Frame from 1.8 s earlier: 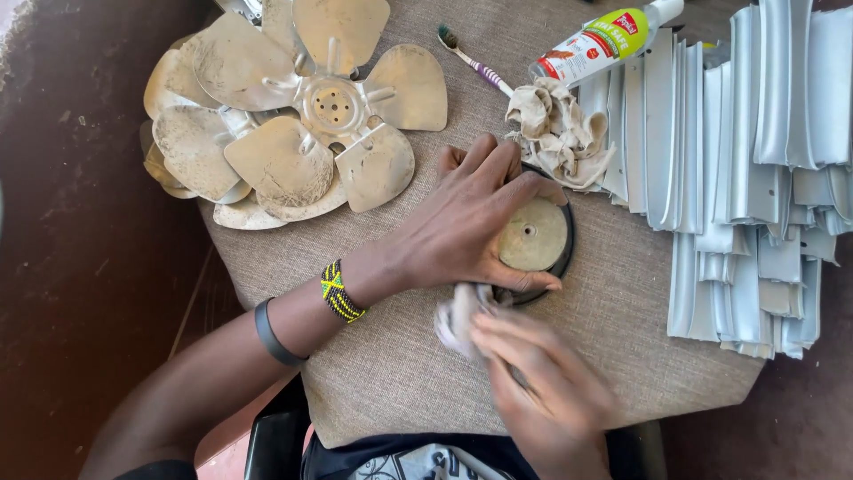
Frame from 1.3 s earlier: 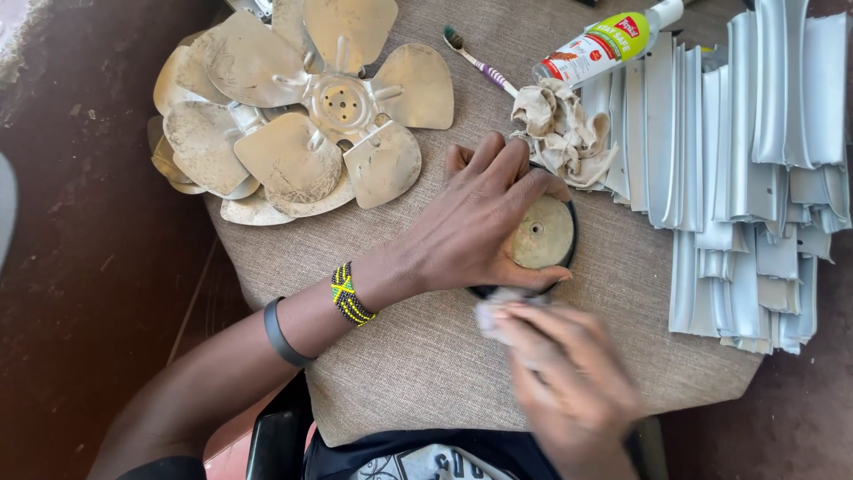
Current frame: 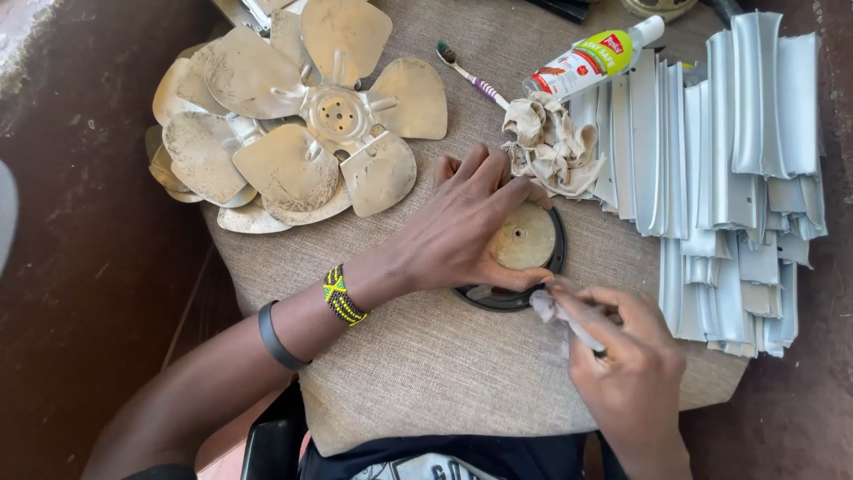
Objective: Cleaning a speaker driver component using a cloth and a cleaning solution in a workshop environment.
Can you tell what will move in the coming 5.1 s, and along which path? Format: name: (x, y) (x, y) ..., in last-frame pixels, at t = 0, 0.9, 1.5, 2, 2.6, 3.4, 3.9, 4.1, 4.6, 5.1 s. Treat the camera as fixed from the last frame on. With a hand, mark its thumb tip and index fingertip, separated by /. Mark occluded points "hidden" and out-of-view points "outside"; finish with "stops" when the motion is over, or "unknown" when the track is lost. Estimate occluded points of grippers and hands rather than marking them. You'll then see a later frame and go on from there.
round black speaker driver: (508, 251) (506, 256) (507, 255) (499, 254) (500, 250) (497, 250) (502, 249) (508, 246) (517, 247) (527, 248)
light grey wiping cloth: (560, 316) (603, 297) (490, 382) (493, 385) (510, 362) (517, 349) (563, 349) (531, 337) (598, 312) (531, 254)
left hand: (552, 289)/(536, 206) (544, 292)/(536, 211) (534, 308)/(540, 210) (532, 248)/(541, 213) (529, 295)/(538, 210) (535, 300)/(525, 217) (539, 297)/(533, 213) (540, 291)/(541, 212) (540, 291)/(553, 214) (529, 291)/(550, 163)
right hand: (571, 321)/(563, 290) (603, 310)/(592, 284) (476, 392)/(467, 320) (488, 396)/(480, 317) (502, 376)/(492, 310) (526, 366)/(512, 320) (571, 333)/(569, 311) (523, 345)/(525, 315) (611, 326)/(604, 291) (540, 278)/(508, 234)

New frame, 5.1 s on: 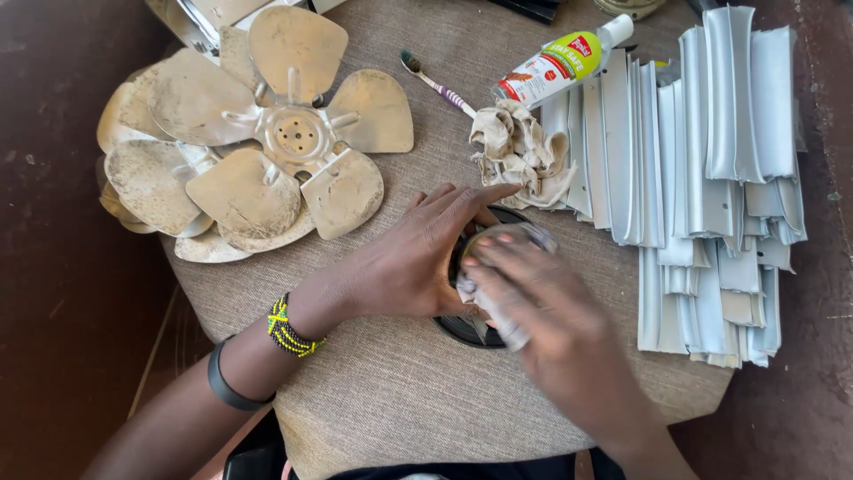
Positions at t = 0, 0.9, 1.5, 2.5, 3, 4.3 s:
round black speaker driver: (493, 276) (489, 283) (492, 293) (549, 283) (561, 304) (546, 281)
light grey wiping cloth: (500, 280) (571, 321) (587, 337) (613, 320) hidden (675, 281)
left hand: (498, 320)/(513, 186) (461, 207)/(466, 175) (441, 217)/(456, 223) (582, 227)/(590, 218) (617, 253)/(603, 264) (589, 201)/(631, 174)
right hand: (512, 304)/(473, 261) (578, 320)/(552, 285) (593, 341)/(571, 308) (598, 283)/(559, 290) (608, 396)/(543, 357) (731, 289)/(699, 267)

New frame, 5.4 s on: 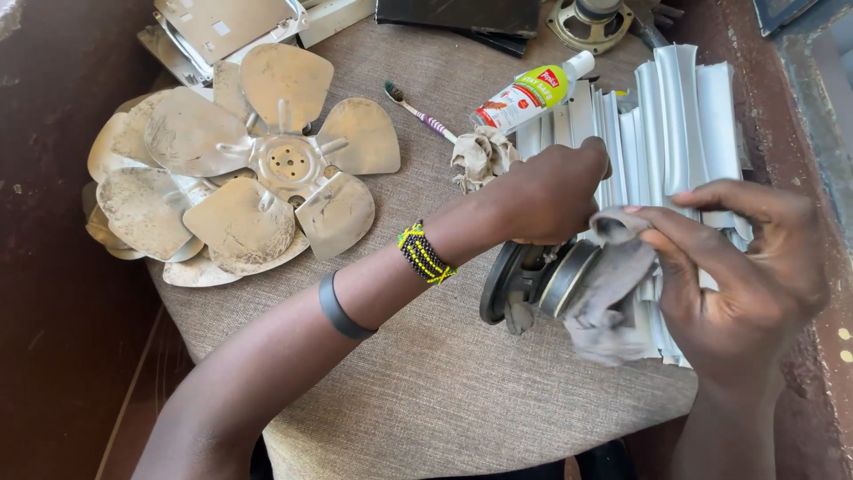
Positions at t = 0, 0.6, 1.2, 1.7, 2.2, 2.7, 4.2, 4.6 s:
round black speaker driver: (536, 275) (536, 271) (531, 261) (545, 272) (603, 284) (603, 307) (557, 341) (538, 348)
light grey wiping cloth: (610, 287) (556, 295) (549, 292) (589, 304) (621, 305) (634, 322) (610, 359) (580, 433)
left hand: (591, 203)/(592, 177) (591, 201)/(601, 189) (597, 200)/(602, 187) (667, 140)/(633, 184) (581, 332)/(585, 266) (618, 360)/(598, 323) (508, 381)/(527, 341) (493, 405)/(510, 357)
right hand: (647, 225)/(649, 200) (560, 315)/(534, 314) (577, 301)/(533, 307) (617, 258)/(604, 247) (651, 272)/(645, 253) (664, 332)/(671, 324) (654, 333)/(644, 310) (624, 406)/(605, 375)

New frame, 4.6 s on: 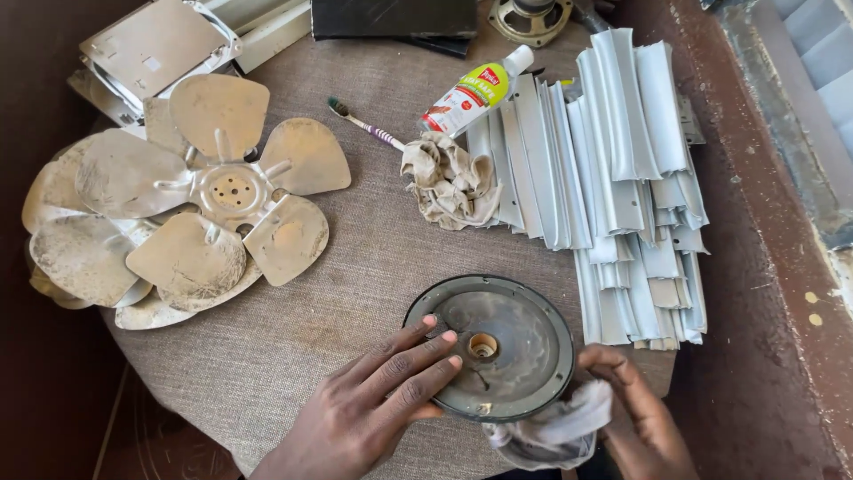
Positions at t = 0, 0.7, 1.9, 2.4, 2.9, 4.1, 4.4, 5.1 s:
round black speaker driver: (486, 348) (514, 379) (475, 375) (465, 373) (468, 379) (460, 375) (456, 368) (467, 367)
light grey wiping cloth: (553, 427) (632, 413) (537, 338) (455, 349) (537, 336) (470, 326) (470, 328) (476, 430)
left hand: (447, 411)/(457, 361) (509, 477)/(509, 429) (463, 285)/(445, 306) (434, 306)/(433, 331) (436, 304)/(452, 319) (480, 292)/(468, 310) (494, 284)/(483, 312) (504, 287)/(504, 307)
right hand: (593, 394)/(574, 365) (671, 402)/(643, 358) (554, 374)/(529, 311) (460, 361)/(455, 330) (517, 343)/(517, 311) (482, 355)/(476, 316) (481, 357)/(463, 320) (526, 428)/(494, 410)

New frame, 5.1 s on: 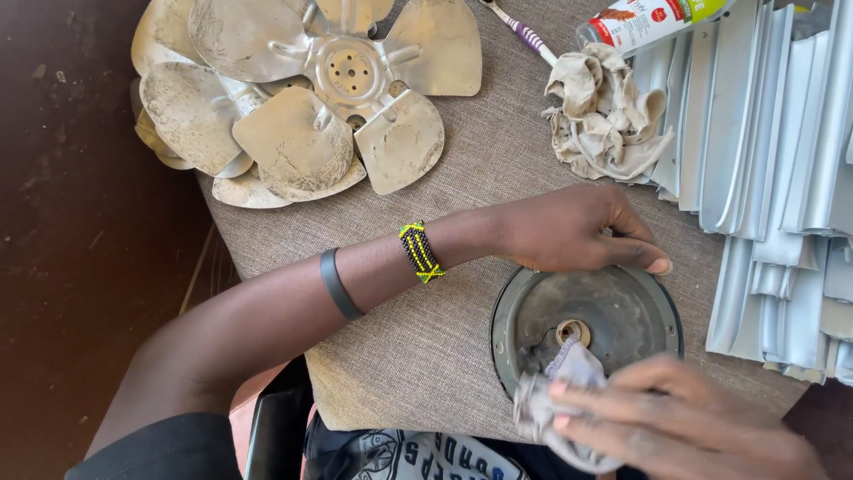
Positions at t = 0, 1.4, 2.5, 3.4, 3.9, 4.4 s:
light grey wiping cloth: (566, 404) (712, 432) (613, 444) (640, 405) (619, 440) (631, 315)
left hand: (668, 268)/(644, 286) (653, 256)/(595, 260) (659, 240)/(590, 241) (653, 246)/(610, 255) (656, 253)/(633, 263) (655, 251)/(609, 260)
right hand: (631, 422)/(589, 389) outside/(686, 422) outside/(651, 443) (651, 437)/(645, 388) (644, 469)/(627, 410) (633, 359)/(630, 300)

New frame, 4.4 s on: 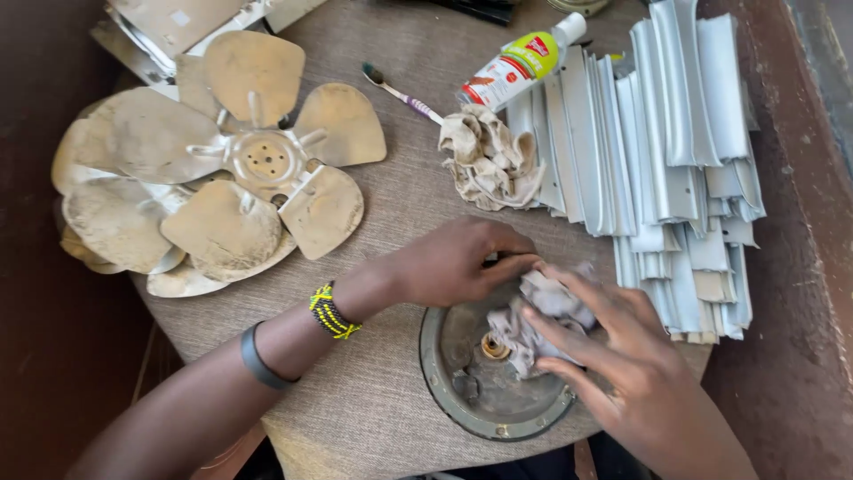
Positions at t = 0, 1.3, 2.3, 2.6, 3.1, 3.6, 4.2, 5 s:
round black speaker driver: (504, 351) (502, 352) (506, 353) (509, 354) (506, 355) (511, 355) (520, 355) (474, 378)
light grey wiping cloth: (538, 321) (491, 324) (507, 381) (513, 391) (521, 365) (571, 352) (619, 351) (592, 317)
left hand: (542, 264)/(515, 279) (541, 265)/(511, 279) (541, 261)/(499, 273) (543, 261)/(502, 273) (542, 262)/(503, 275) (548, 302)/(522, 300) (551, 421)/(567, 400) (469, 441)/(501, 437)
right hand: (552, 360)/(532, 309) (499, 348)/(469, 319) (549, 414)/(495, 390) (570, 427)/(507, 407) (577, 394)/(530, 357) (618, 360)/(583, 333) (662, 360)/(629, 325) (614, 337)/(594, 308)

